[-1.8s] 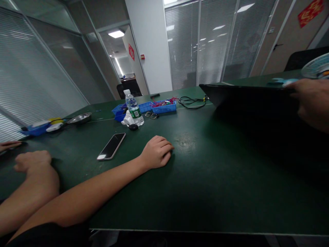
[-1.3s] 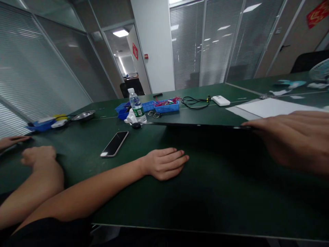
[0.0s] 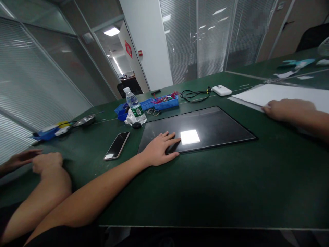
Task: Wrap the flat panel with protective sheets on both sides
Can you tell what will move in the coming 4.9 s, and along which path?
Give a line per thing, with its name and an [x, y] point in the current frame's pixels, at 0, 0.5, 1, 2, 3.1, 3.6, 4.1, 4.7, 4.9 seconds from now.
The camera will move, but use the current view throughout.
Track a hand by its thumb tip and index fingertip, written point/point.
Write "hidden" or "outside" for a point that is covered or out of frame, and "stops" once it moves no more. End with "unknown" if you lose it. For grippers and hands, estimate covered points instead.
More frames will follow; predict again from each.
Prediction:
opaque white sheet: [288, 95] [289, 98] [227, 121] [213, 126] [189, 130] stops
left hand: [179, 155]/[180, 139] [178, 155]/[180, 139] [178, 155]/[181, 140] [180, 165]/[181, 161] [181, 153]/[173, 141] [180, 152]/[177, 139] [180, 153]/[177, 142] [178, 149]/[176, 148] [178, 151]/[176, 149]
right hand: [261, 107]/[269, 109] [263, 106]/[267, 105] [225, 141]/[216, 139] [225, 153]/[209, 147] [230, 135]/[220, 134] [232, 143]/[218, 133] [232, 134]/[223, 135] [233, 134]/[229, 134] [234, 139]/[231, 138]

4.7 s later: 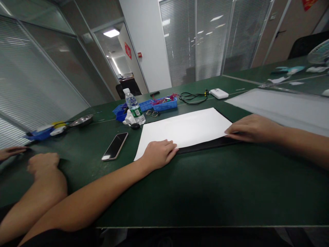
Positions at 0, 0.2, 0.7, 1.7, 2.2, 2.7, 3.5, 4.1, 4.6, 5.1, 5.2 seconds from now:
opaque white sheet: [187, 128] [188, 130] [190, 130] [144, 136] stops
translucent film sheet: [285, 108] [285, 108] [285, 108] [279, 102] [226, 125] [219, 126] [213, 127] [211, 127] [198, 126] [192, 127] [191, 127]
left hand: [176, 150]/[175, 149] [177, 152]/[175, 149] [179, 153]/[175, 149] [179, 153]/[175, 148] [179, 152]/[176, 148] [180, 154]/[172, 153] [177, 152]/[183, 151] [177, 151]/[185, 150] [175, 146]/[180, 145] [179, 148]/[185, 145] [180, 149]/[186, 146]
right hand: [230, 136]/[226, 136] [231, 140]/[228, 139] [235, 121]/[233, 118] [260, 107]/[261, 107] [225, 136]/[219, 134] [224, 136]/[218, 135] [223, 140]/[217, 139] [224, 141]/[218, 141] [228, 133]/[223, 133] [230, 128]/[225, 127] [229, 129]/[224, 129]

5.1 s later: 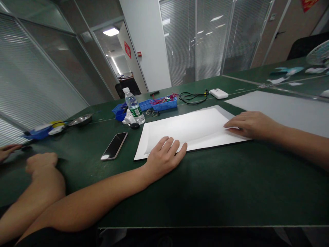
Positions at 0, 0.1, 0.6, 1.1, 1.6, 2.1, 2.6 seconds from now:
translucent film sheet: [193, 126] [191, 127] [187, 130] stops
left hand: [179, 148]/[185, 145] [179, 149]/[185, 146] [176, 150]/[182, 146] [179, 152]/[179, 150] stops
right hand: [230, 127]/[225, 127] [229, 129]/[224, 129] [225, 134]/[220, 133] [226, 140]/[218, 138] [228, 136]/[217, 135] [224, 142]/[217, 141] [226, 143]/[219, 143]

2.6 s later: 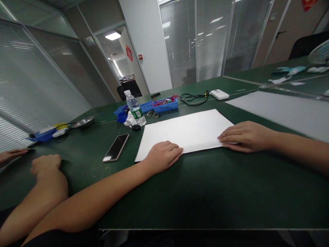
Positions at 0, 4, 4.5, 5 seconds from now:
left hand: [181, 153]/[181, 151] [147, 132]/[145, 128] [146, 137]/[146, 130] [151, 136]/[152, 128]
right hand: [227, 144]/[220, 144] [246, 115]/[267, 109] unknown

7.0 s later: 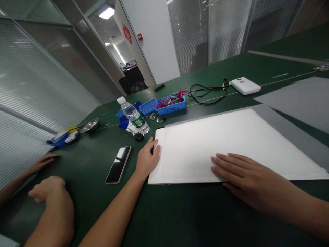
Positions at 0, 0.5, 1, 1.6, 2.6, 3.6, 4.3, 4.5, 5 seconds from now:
translucent film sheet: [234, 143] [236, 140] [227, 147] [223, 145] [194, 153] stops
translucent film sheet: [303, 101] [303, 101] [303, 101] [303, 101] [303, 101] outside outside outside [244, 149]
right hand: [227, 179]/[210, 171] [234, 181]/[216, 170] [243, 187]/[215, 179] [242, 179]/[217, 170] [288, 121]/[304, 110] [303, 123]/[313, 118] unknown

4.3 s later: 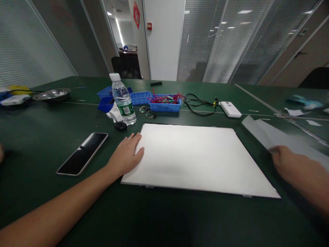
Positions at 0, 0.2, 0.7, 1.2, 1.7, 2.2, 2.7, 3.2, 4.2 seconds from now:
translucent film sheet: [292, 145] [293, 145] [234, 162] [221, 160] [206, 159] [198, 158] [191, 157] stops

